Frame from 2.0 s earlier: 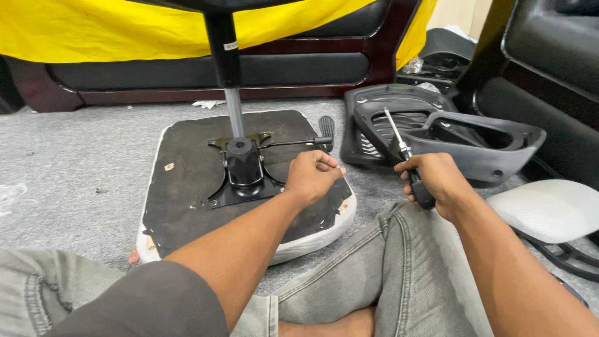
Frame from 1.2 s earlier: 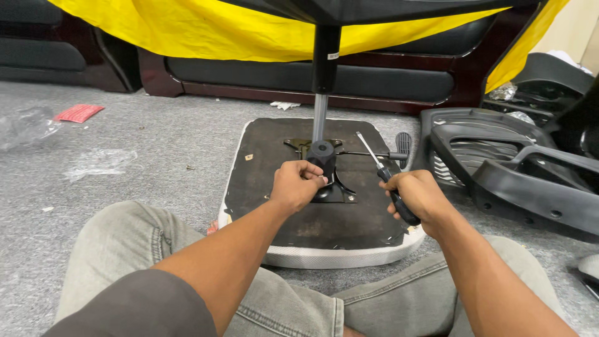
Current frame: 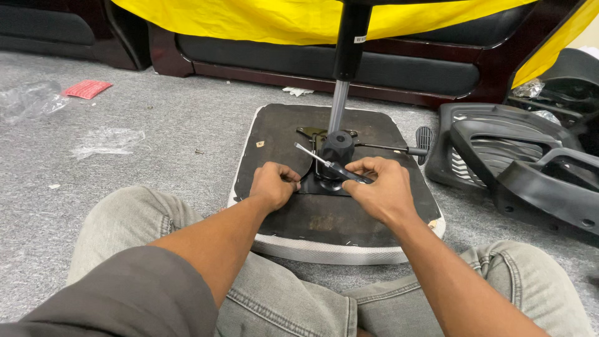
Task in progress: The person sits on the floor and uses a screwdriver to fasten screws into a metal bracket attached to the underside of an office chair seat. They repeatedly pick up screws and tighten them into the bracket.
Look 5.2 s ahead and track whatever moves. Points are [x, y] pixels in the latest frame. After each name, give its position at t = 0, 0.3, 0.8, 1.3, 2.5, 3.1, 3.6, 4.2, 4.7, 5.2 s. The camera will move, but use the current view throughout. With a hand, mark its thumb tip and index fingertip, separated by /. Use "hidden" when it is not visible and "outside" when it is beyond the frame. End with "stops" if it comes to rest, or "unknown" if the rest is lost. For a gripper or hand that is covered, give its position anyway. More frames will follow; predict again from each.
black-handled screwdriver: [337, 169] [336, 172] [337, 167] [315, 148] [288, 145] [287, 142] [291, 141] [287, 141] [291, 141] [293, 140]
right hand: [348, 186]/[350, 170] [348, 184]/[351, 169] [342, 163]/[354, 150] [313, 141]/[326, 115] [288, 131]/[280, 106] [281, 123]/[289, 105] [280, 123]/[294, 103] [277, 116]/[285, 108] [280, 117]/[302, 109] [283, 115]/[307, 122]

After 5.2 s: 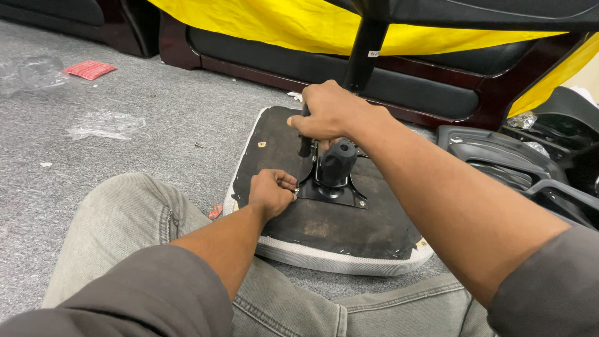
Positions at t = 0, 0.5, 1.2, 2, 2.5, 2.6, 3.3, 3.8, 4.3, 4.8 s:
right hand: [299, 122]/[321, 131] [300, 133]/[305, 109] [283, 127]/[302, 112] [286, 126]/[304, 112] [289, 123]/[307, 112] [289, 123]/[307, 111] [290, 124]/[305, 113] [296, 131]/[301, 113] [289, 127]/[312, 126] [313, 131]/[306, 124]

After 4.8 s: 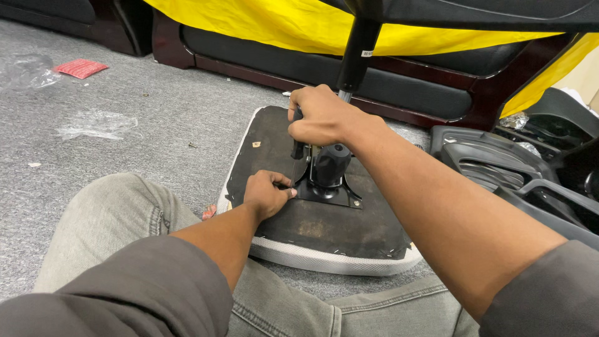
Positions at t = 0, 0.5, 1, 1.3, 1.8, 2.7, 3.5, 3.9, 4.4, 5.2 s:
right hand: [307, 131]/[301, 123] [292, 125]/[316, 134] [291, 123]/[317, 133] [307, 133]/[299, 115] [286, 125]/[316, 136] [303, 127]/[308, 118] [302, 129]/[306, 116] [289, 125]/[317, 137] [295, 130]/[309, 119] [301, 133]/[310, 131]

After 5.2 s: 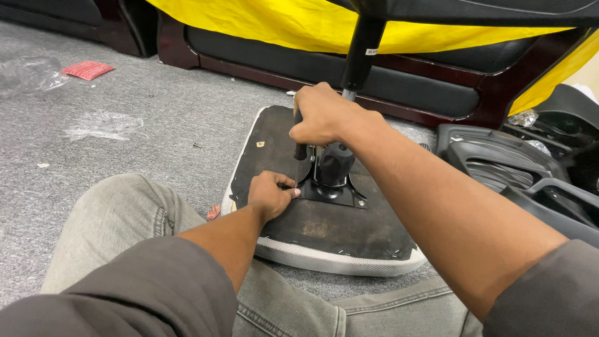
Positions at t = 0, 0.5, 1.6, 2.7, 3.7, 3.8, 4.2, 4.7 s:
right hand: [304, 133]/[314, 131] [303, 133]/[315, 133] [308, 134]/[312, 129] [307, 131]/[313, 129] [296, 134]/[299, 113] [298, 132]/[301, 110] [293, 129]/[293, 104] [292, 131]/[292, 105]

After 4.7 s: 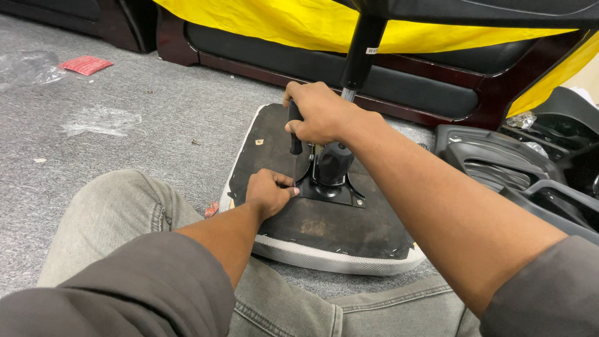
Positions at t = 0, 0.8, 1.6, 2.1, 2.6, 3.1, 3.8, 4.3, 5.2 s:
black-handled screwdriver: [296, 145] [300, 147] [302, 149] [306, 152] [302, 154] stops
right hand: [290, 129]/[290, 104] [285, 127]/[318, 133] [293, 124]/[316, 125] [303, 128]/[321, 129] [302, 137]/[302, 113] [285, 133]/[302, 120] [295, 128]/[313, 131] [298, 137]/[298, 123] [302, 137]/[304, 120]

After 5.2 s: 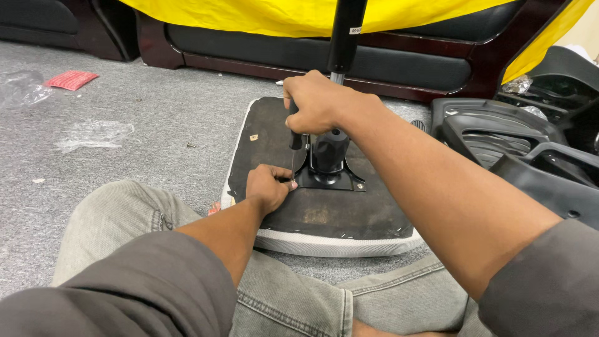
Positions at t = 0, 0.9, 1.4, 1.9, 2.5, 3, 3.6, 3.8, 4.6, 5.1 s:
right hand: [296, 124]/[297, 107] [301, 123]/[300, 112] [296, 124]/[299, 106] [300, 123]/[297, 111] [290, 120]/[301, 110] [290, 125]/[295, 107] [294, 125]/[311, 113] [294, 127]/[310, 120] [288, 123]/[315, 124] [287, 121]/[313, 124]

